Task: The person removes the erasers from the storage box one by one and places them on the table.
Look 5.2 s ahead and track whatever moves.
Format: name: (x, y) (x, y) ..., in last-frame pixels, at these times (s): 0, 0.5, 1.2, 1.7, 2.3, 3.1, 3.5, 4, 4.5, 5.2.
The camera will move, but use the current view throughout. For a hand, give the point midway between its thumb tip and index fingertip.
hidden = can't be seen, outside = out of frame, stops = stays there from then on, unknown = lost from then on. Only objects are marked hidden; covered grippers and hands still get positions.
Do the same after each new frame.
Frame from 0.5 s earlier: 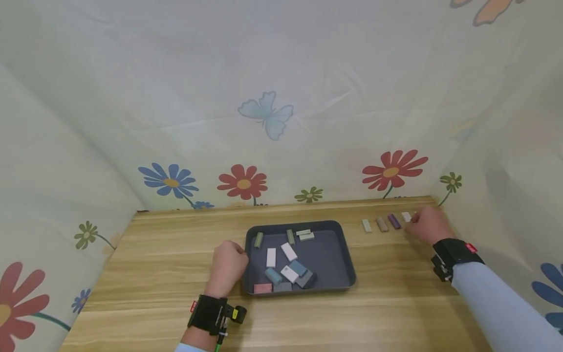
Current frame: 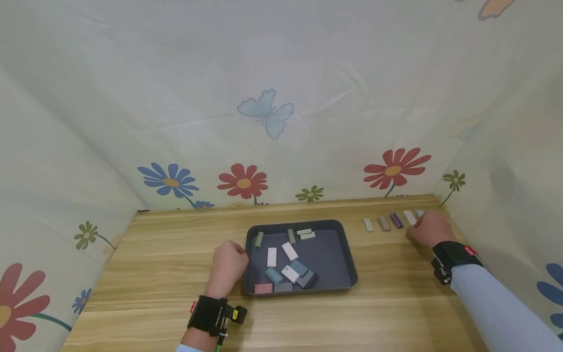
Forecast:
gray-green eraser: (291, 236) (291, 236) (291, 236) (291, 236) (293, 235) (294, 235) (328, 218) (388, 221) (393, 235) (394, 237)
right hand: (411, 232) (410, 233) (355, 216) (299, 230) (294, 234) (299, 232) (329, 215) (389, 217) (395, 229) (398, 233)

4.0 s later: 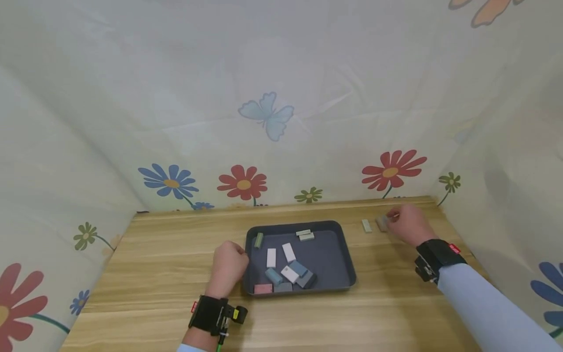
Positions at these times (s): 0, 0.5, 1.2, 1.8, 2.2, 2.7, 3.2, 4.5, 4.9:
gray-green eraser: (386, 221) (390, 235) (392, 237) (394, 237) stops
white eraser: (289, 251) (289, 251) (289, 251) (289, 251) (289, 251) (289, 251) (285, 247) (301, 252) (320, 227)
right hand: (387, 218) (393, 230) (396, 233) (397, 231) (354, 220) (299, 235) (288, 244) (308, 254) (322, 231)

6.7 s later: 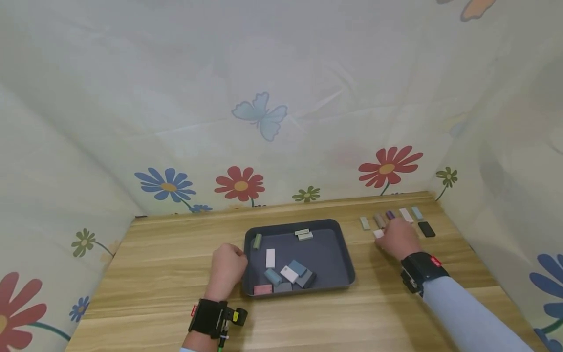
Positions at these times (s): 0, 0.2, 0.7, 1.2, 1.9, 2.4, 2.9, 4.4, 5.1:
pale green eraser: (305, 236) (305, 236) (305, 236) (302, 237) (294, 238) (294, 239) (295, 243) (315, 254) (365, 227)
right hand: (384, 240) (380, 236) (321, 232) (309, 239) (301, 241) (298, 240) (300, 243) (318, 251) (366, 227)

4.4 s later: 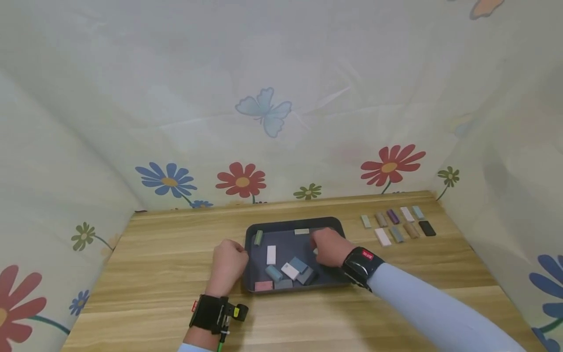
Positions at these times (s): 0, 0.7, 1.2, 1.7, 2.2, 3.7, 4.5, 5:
pale green eraser: (316, 251) (367, 225) hidden hidden hidden hidden hidden hidden
left hand: (251, 253) (252, 253) (251, 253) (253, 251) (274, 226) (305, 235) (229, 228) (232, 234)
right hand: (319, 249) (368, 225) (367, 231) (361, 223) (345, 231) stops

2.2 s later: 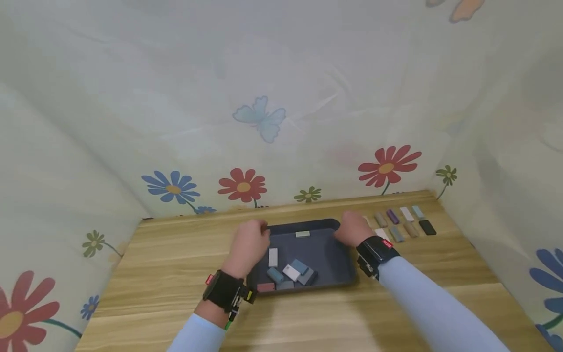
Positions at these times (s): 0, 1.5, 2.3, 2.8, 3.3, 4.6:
blue eraser: (299, 266) (299, 266) (299, 266) (299, 266) (299, 266) (303, 253)
left hand: (274, 228) (306, 236) (231, 231) (234, 237) (244, 220) (310, 250)

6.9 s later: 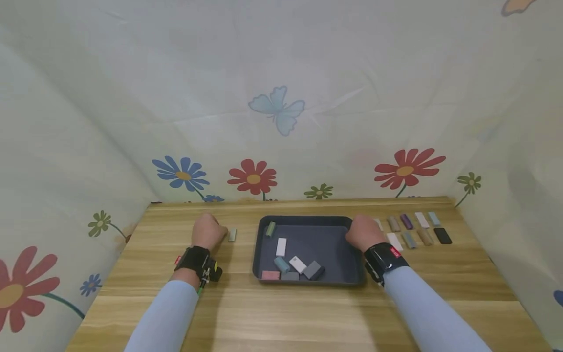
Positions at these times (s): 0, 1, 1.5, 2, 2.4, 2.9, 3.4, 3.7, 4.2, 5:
black eraser: (318, 274) hidden hidden hidden (264, 214) (204, 222) (206, 233) stops
left hand: (226, 230) (319, 264) (321, 267) (315, 258) (272, 217) (215, 220) (215, 227) (215, 227) (214, 226) (298, 233)

